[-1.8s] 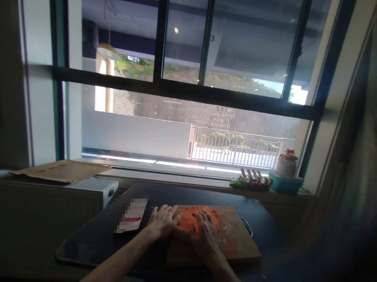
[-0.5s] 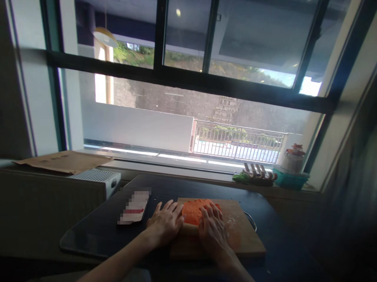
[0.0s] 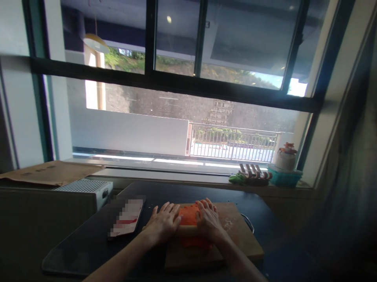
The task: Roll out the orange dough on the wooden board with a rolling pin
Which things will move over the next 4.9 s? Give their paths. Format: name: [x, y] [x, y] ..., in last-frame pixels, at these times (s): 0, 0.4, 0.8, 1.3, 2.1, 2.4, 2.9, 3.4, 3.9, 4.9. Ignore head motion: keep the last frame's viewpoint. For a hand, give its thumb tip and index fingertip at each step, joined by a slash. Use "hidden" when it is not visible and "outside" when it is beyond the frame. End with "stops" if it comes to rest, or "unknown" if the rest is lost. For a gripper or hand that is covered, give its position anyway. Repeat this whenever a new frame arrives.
wooden rolling pin: [181, 231] [180, 246] [186, 221] [191, 217] [189, 223] [194, 232] [196, 226] [199, 233] stops
left hand: [180, 216]/[179, 207] [175, 254]/[180, 229] [177, 227]/[176, 222] [189, 209]/[188, 205] [199, 218]/[196, 209] [205, 236]/[201, 218] [197, 224]/[192, 212] [202, 241]/[199, 221] [204, 241]/[199, 222] [205, 241]/[201, 219]
right hand: [198, 212]/[196, 203] [199, 238]/[194, 226] [203, 205]/[201, 200] [205, 197]/[202, 195] [213, 208]/[209, 208] [219, 217]/[215, 207] [206, 202]/[206, 194] [210, 211]/[210, 201] [210, 212]/[208, 202] [210, 211]/[207, 206]

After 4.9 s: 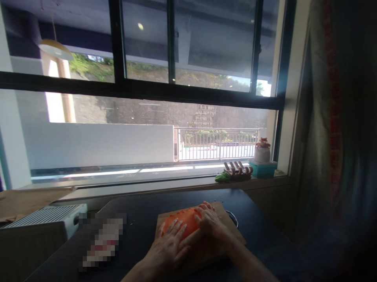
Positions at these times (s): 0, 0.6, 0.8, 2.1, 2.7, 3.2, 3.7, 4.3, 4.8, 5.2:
wooden rolling pin: [188, 240] [183, 241] [180, 243] [172, 236] [168, 232] [167, 233] [165, 230] [164, 228] [166, 229] [163, 223]
left hand: [191, 248]/[187, 226] [191, 248]/[186, 225] [185, 248]/[181, 225] [177, 240]/[171, 221] [170, 230]/[165, 221] [168, 238]/[167, 224] [166, 230]/[166, 220] [166, 228]/[163, 220] [166, 236]/[167, 221] [160, 223]/[160, 219]
right hand: [196, 216]/[194, 211] [185, 219]/[185, 211] [182, 217]/[185, 209] [172, 221]/[171, 216] [167, 210]/[169, 209] [166, 215]/[167, 214] [169, 215]/[168, 218] [171, 208]/[172, 215] [173, 208]/[173, 214] [168, 205]/[170, 210]

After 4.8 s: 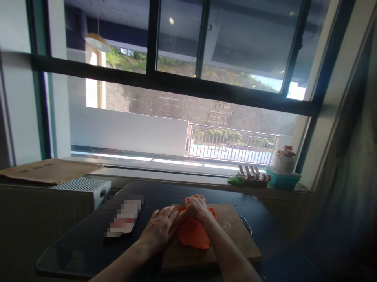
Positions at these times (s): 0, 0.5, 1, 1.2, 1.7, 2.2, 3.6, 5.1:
wooden rolling pin: [178, 219] [175, 212] [180, 220] [180, 219] [176, 211] [181, 214] [186, 206] [187, 202]
left hand: [179, 225]/[180, 212] [173, 212]/[173, 208] [179, 224]/[176, 212] [180, 223]/[177, 210] [170, 211]/[172, 207] [171, 220]/[174, 210] [182, 200]/[179, 198] [182, 198]/[178, 199]
right hand: [186, 200]/[185, 206] [182, 197]/[182, 201] [190, 205]/[186, 209] [190, 206]/[187, 209] [183, 197]/[182, 200] [197, 219]/[193, 213] [194, 199]/[194, 200] [193, 194]/[194, 197]

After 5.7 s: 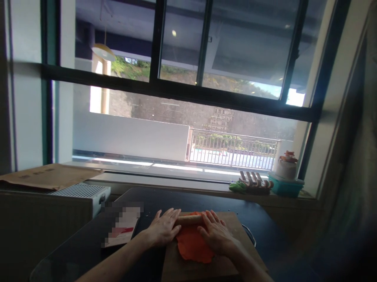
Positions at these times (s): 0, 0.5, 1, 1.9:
left hand: [181, 225]/[180, 211] [184, 209]/[180, 203] [181, 223]/[180, 209] [184, 214]/[182, 206]
right hand: [199, 227]/[202, 213] [195, 211]/[199, 205] [197, 229]/[202, 214] [195, 220]/[200, 209]

